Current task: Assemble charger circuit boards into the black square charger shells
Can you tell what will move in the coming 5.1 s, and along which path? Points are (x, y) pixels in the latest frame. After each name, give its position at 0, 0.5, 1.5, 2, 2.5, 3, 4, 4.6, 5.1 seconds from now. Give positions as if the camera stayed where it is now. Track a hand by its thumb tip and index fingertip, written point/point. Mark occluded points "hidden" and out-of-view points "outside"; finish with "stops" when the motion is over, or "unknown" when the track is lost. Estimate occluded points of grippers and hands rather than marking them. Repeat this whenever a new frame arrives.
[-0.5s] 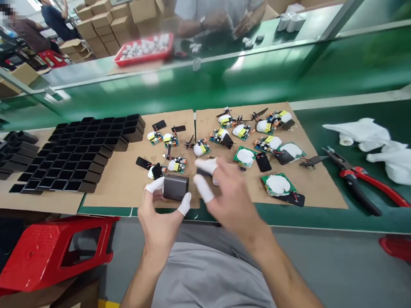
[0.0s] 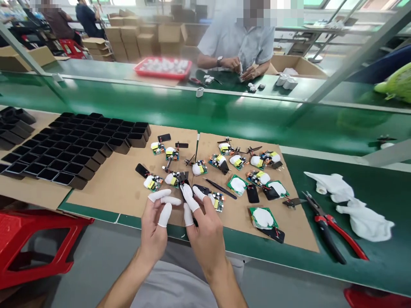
black charger shell with circuit board and end cap: (179, 193) (173, 211) (175, 213) (177, 217) (175, 213) (173, 212) (168, 202) (165, 202) (171, 202)
left hand: (167, 200)/(169, 194) (183, 214)/(183, 199) (181, 225)/(181, 200) (184, 229)/(179, 208) (177, 217)/(172, 204) (172, 218)/(170, 205) (146, 197)/(141, 190) (147, 199)/(145, 196) (146, 199)/(144, 196)
right hand: (189, 207)/(182, 187) (186, 207)/(185, 183) (181, 205)/(176, 191) (183, 207)/(173, 192) (181, 221)/(173, 211) (180, 222)/(172, 215) (179, 214)/(166, 200) (171, 205)/(164, 203) (174, 209)/(168, 206)

